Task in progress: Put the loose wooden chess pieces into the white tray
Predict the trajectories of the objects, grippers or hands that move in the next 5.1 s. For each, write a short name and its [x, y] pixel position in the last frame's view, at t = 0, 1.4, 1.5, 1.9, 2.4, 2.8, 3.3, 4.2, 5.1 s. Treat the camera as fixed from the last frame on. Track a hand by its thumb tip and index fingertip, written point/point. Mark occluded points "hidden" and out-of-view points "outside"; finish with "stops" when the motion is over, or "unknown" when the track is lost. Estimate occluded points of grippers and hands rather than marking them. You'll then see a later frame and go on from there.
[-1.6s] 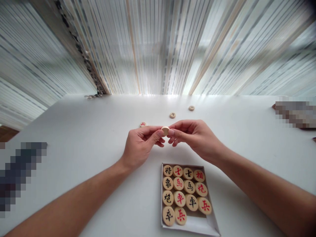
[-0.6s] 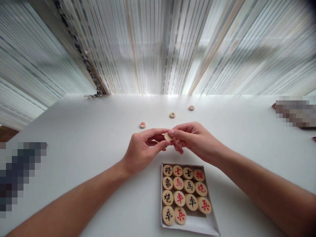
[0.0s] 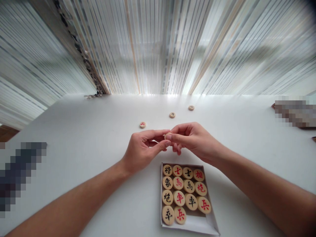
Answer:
round wooden chess piece with red character: [168, 137] [164, 133] [167, 132] [165, 134] [166, 137] [186, 154] [193, 213] [182, 217] [181, 216]
left hand: [172, 144]/[172, 131] [168, 137]/[165, 129] [165, 133]/[163, 128] [167, 134]/[163, 129] [166, 134]/[164, 130] [159, 130]/[162, 129] [160, 130]/[162, 130] [161, 132]/[163, 131] [155, 128]/[159, 128]
right hand: [163, 140]/[169, 143] [164, 140]/[164, 132] [164, 142]/[165, 130] [167, 141]/[163, 133] [168, 141]/[165, 139] [186, 158]/[187, 156] [197, 222]/[192, 216] [191, 222]/[186, 224] [196, 164]/[194, 170]

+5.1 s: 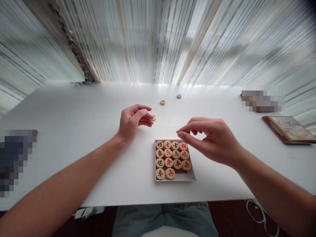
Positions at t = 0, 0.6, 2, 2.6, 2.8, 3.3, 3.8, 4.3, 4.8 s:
round wooden chess piece with black character: [162, 102] [162, 102] [164, 110] [163, 114] [159, 115] stops
left hand: [148, 111]/[151, 111] [121, 99]/[127, 102] [140, 109]/[145, 114] [145, 110]/[148, 115] [153, 113]/[154, 117] [157, 114]/[156, 120] [158, 114]/[157, 117] [160, 117]/[158, 117] [161, 118]/[159, 117]
right hand: [180, 134]/[179, 139] [169, 99]/[168, 102] [166, 115]/[160, 108] [162, 117]/[163, 115] [159, 121]/[161, 118] [156, 120]/[154, 116] [156, 117]/[155, 115] [156, 119]/[157, 115] [156, 120]/[158, 116]

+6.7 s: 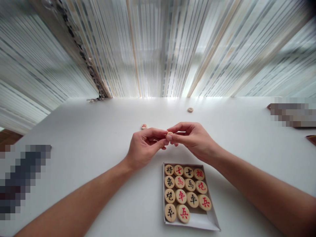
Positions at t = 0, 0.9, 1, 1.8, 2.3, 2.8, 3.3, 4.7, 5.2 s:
left hand: [173, 141]/[170, 135] [169, 135]/[166, 132] [169, 135]/[167, 132] [172, 140]/[167, 135] [169, 138]/[167, 134] [168, 136]/[167, 132] [168, 136]/[166, 129] [166, 131]/[168, 131] [172, 140]/[170, 128]
right hand: [166, 138]/[167, 134] [166, 140]/[164, 130] [166, 141]/[165, 132] [165, 136]/[164, 136] [165, 147]/[165, 134] [167, 139]/[164, 130] [168, 137]/[165, 127] [167, 135]/[164, 134] [166, 133]/[172, 143]

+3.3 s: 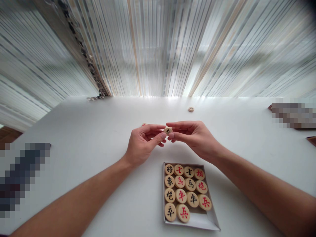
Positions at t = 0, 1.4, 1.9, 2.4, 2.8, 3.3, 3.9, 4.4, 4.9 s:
round wooden chess piece with black character: [168, 131] [167, 131] [167, 132] [170, 136] [169, 132] [168, 135] [168, 134] [168, 135] [173, 143]
left hand: [168, 135]/[167, 128] [167, 130]/[168, 130] [172, 139]/[171, 127] [175, 142]/[175, 133] [172, 138]/[171, 129] [172, 141]/[173, 132] [171, 138]/[172, 130] [166, 138]/[168, 135] [167, 145]/[173, 145]
right hand: [169, 136]/[165, 126] [167, 135]/[165, 133] [167, 132]/[173, 142] [166, 133]/[175, 144] [170, 135]/[174, 141] [166, 138]/[175, 144] [168, 135]/[172, 142] [170, 136]/[166, 132] [171, 153]/[168, 144]

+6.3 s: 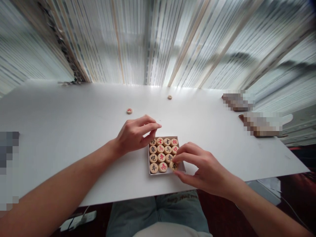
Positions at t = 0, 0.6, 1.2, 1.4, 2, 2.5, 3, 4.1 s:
round wooden chess piece with black character: [169, 97] [169, 97] [169, 97] [169, 97] [169, 97] [169, 97] [169, 97] [165, 105]
left hand: [153, 129]/[161, 129] [153, 129]/[161, 128] [153, 128]/[161, 128] [153, 129]/[161, 128] [137, 110]/[142, 109] [120, 101]/[125, 101] [137, 113]/[141, 113] [143, 114]/[145, 114]
right hand: [177, 170]/[173, 166] [177, 171]/[173, 166] [179, 174]/[171, 170] [178, 174]/[171, 170] [179, 127]/[175, 130] [169, 97]/[169, 97] [176, 100]/[173, 96] [161, 108]/[165, 108]

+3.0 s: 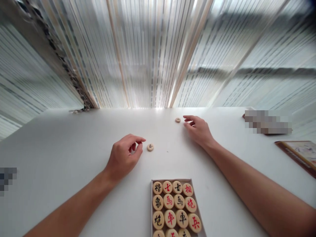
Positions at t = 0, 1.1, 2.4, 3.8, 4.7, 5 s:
round wooden chess piece with black character: [178, 120] [174, 132] [155, 153] stops
left hand: [141, 144]/[146, 143] [147, 147]/[150, 146] [158, 150]/[159, 152] [159, 152]/[161, 156] [161, 154]/[160, 154] [159, 152]/[158, 150]
right hand: [186, 123]/[183, 118] [169, 135]/[175, 134] [152, 154]/[155, 153] [153, 159]/[153, 149] [152, 158]/[152, 153] [152, 155]/[150, 148]

